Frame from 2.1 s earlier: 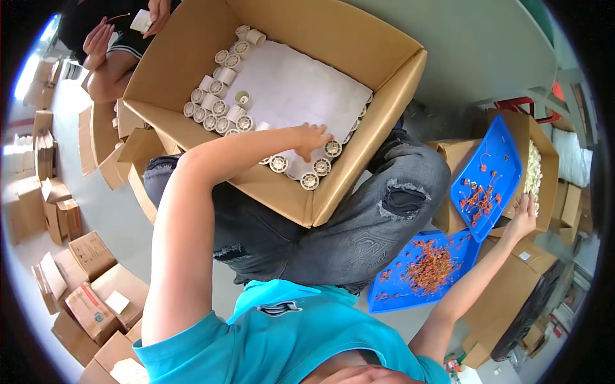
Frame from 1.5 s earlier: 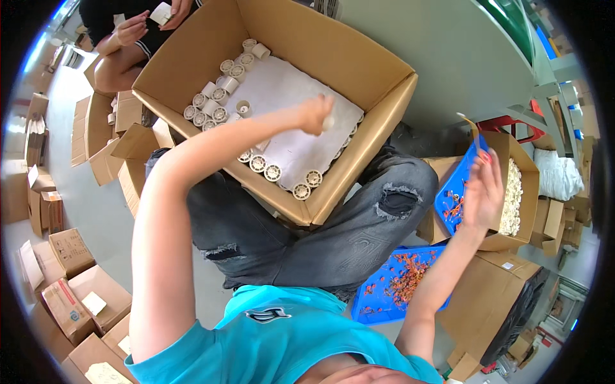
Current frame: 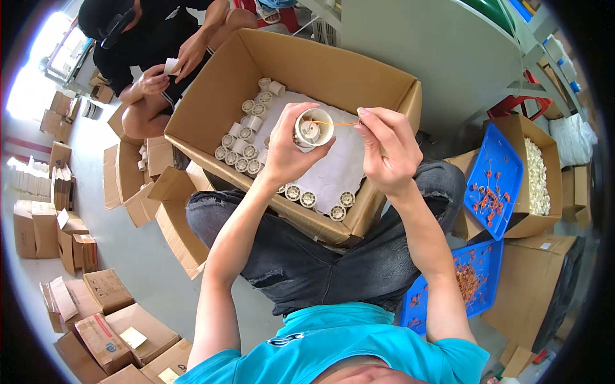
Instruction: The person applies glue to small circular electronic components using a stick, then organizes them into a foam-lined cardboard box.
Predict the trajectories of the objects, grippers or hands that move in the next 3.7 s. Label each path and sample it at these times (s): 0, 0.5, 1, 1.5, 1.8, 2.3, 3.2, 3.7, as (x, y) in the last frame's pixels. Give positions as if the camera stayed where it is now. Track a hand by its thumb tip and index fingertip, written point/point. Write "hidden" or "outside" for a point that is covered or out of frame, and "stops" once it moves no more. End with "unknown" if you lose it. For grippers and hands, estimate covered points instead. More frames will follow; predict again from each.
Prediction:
white plastic cylindrical housing: (313, 128) (318, 133) (329, 142) (327, 147) (331, 148) (326, 155) (356, 118) hidden
left hand: (330, 140)/(315, 106) (332, 143)/(321, 108) (342, 151)/(338, 126) (341, 155)/(338, 131) (342, 155)/(343, 130) (337, 163)/(338, 137) (367, 134)/(359, 93) outside
right hand: (359, 123)/(363, 112) (350, 135)/(348, 120) (332, 145)/(328, 138) (334, 147)/(328, 141) (336, 152)/(331, 145) (335, 157)/(331, 152) (385, 134)/(385, 114) (506, 207)/(510, 201)

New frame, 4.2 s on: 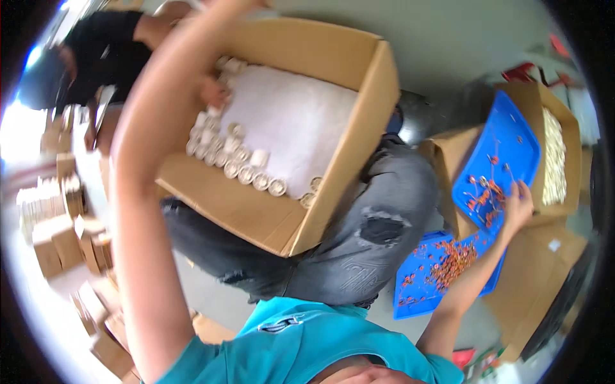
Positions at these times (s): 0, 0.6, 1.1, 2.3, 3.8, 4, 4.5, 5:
white plastic cylindrical housing: (259, 157) (176, 186) (110, 214) (142, 203) (179, 201) (177, 204) (182, 206) (170, 212)
small round component with orange wires: hidden hidden (178, 135) (163, 205) hidden hidden hidden hidden
left hand: outside (235, 169)/(232, 143) (133, 194)/(135, 146) (186, 185)/(140, 165) (207, 188)/(178, 173) (204, 188)/(174, 173) (206, 193)/(180, 179) (198, 189)/(174, 177)
right hand: (503, 172)/(508, 169) (531, 170)/(538, 154) (190, 139)/(176, 111) (178, 198)/(155, 204) (188, 196)/(173, 188) (189, 196)/(174, 188) (188, 198)/(178, 193) (182, 199)/(173, 196)

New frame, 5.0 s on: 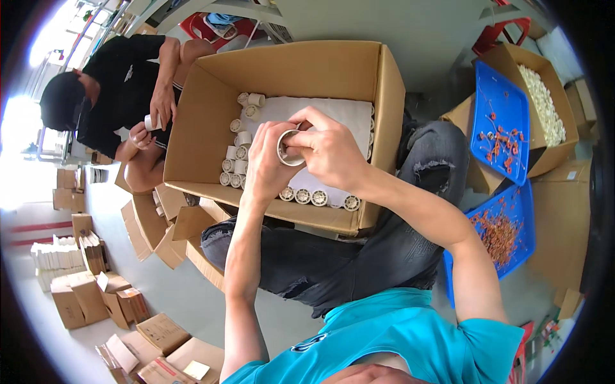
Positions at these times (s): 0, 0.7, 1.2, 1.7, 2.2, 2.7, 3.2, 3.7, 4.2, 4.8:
white plastic cylindrical housing: (291, 148) (287, 149) (289, 48) hidden hidden hidden hidden hidden hidden hidden
white plastic cylindrical housing: (356, 187) (356, 187) (356, 187) (356, 187) (356, 187) (356, 161) (356, 123) (239, 141) (265, 146) (256, 139)
small round component with orange wires: hidden hidden hidden hidden hidden hidden (519, 84) (300, 109) (314, 103) (300, 128)
left hand: (303, 152)/(295, 127) (294, 151)/(289, 129) (313, 60)/(291, 25) outside (340, 55)/(331, 39) (356, 208)/(365, 190) (358, 129)/(356, 129) (281, 136)/(274, 115) (300, 151)/(281, 132) (277, 132)/(250, 118)
right hand: (294, 151)/(288, 146) (290, 149)/(284, 150) (382, 96)/(378, 74) (517, 151)/(519, 144) (508, 134)/(509, 127) (546, 124)/(549, 121) (528, 88)/(528, 78) (308, 105)/(296, 97) (324, 101)/(316, 91) (312, 129)/(303, 118)

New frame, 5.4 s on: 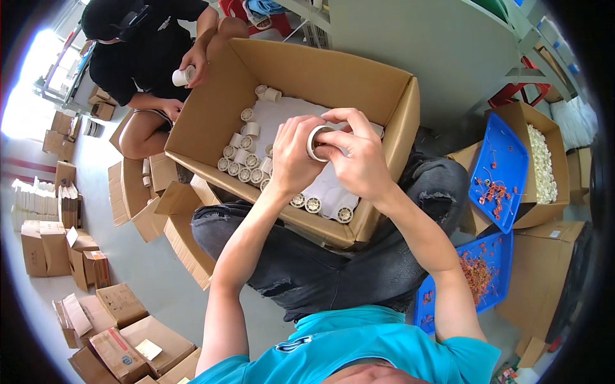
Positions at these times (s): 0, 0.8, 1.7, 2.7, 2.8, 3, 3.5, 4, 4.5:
white plastic cylindrical housing: (321, 143) (323, 149) (321, 146) (354, 62) outside hidden hidden hidden hidden
white plastic cylindrical housing: (312, 204) (312, 204) (312, 204) (312, 204) (312, 204) (312, 204) (312, 204) (316, 164) (323, 94)
small round component with orange wires: hidden hidden hidden hidden hidden hidden hidden (510, 170) (409, 103)
left hand: (325, 144)/(322, 122) (332, 150)/(330, 130) (323, 145)/(323, 126) (350, 82)/(340, 47) outside outside (395, 18)/outside (325, 221)/(318, 204) (316, 106)/(325, 97)
right hand: (322, 149)/(317, 138) (324, 151)/(318, 145) (324, 148)/(317, 140) (407, 123)/(408, 99) (483, 157)/(487, 144) (501, 193)/(505, 185) (494, 171)/(498, 167) (511, 172)/(514, 167) (418, 111)/(412, 97)

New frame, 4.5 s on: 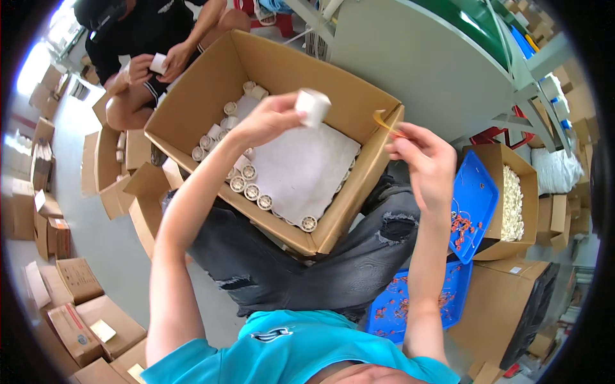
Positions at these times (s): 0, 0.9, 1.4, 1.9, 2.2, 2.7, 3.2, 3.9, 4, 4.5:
white plastic cylindrical housing: (311, 107) (280, 149) (280, 145) (284, 147) (295, 154) (296, 159) (294, 159) (293, 156) stops
small round component with orange wires: (393, 132) (332, 124) (329, 135) (324, 139) (300, 153) hidden hidden hidden hidden hidden
left hand: (302, 116)/(311, 108) (298, 170)/(293, 139) (302, 150)/(285, 123) (305, 150)/(287, 124) (301, 152)/(296, 132) (305, 158)/(300, 137) (301, 156)/(297, 137) (299, 156)/(300, 135) (299, 156)/(300, 137) (298, 155)/(295, 135)
right hand: (400, 140)/(397, 126) (339, 127)/(338, 116) (332, 141)/(334, 130) (324, 145)/(326, 133) (308, 157)/(306, 147) (298, 163)/(298, 152) (295, 160)/(291, 152) (299, 157)/(294, 151) (300, 157)/(294, 151) (294, 154)/(291, 149)

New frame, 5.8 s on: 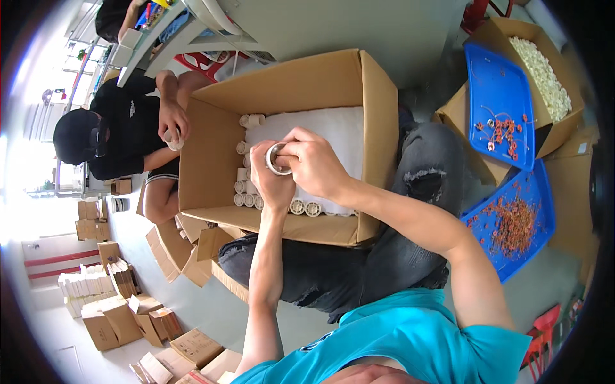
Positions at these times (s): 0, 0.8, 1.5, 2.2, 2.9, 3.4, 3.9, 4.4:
white plastic cylindrical housing: (279, 158) outside outside outside hidden hidden hidden hidden
white plastic cylindrical housing: (313, 208) (313, 208) (313, 208) (283, 200) (214, 179) (256, 195) (249, 174) (261, 174)
small round component with orange wires: hidden hidden hidden hidden (287, 125) (297, 131) (289, 131) (280, 139)
left hand: (293, 153)/(270, 141) outside (317, 216)/(307, 196) (323, 215)/(322, 200) (258, 155)/(245, 144) (302, 189)/(290, 169) (287, 157)/(252, 142) (300, 163)/(267, 144)
right hand: (284, 162)/(277, 158) (308, 117)/(304, 93) (511, 84)/(508, 75) (530, 104)/(527, 99) (294, 130)/(285, 119) (301, 135)/(292, 125) (296, 130)/(286, 121) (288, 141)/(278, 133)

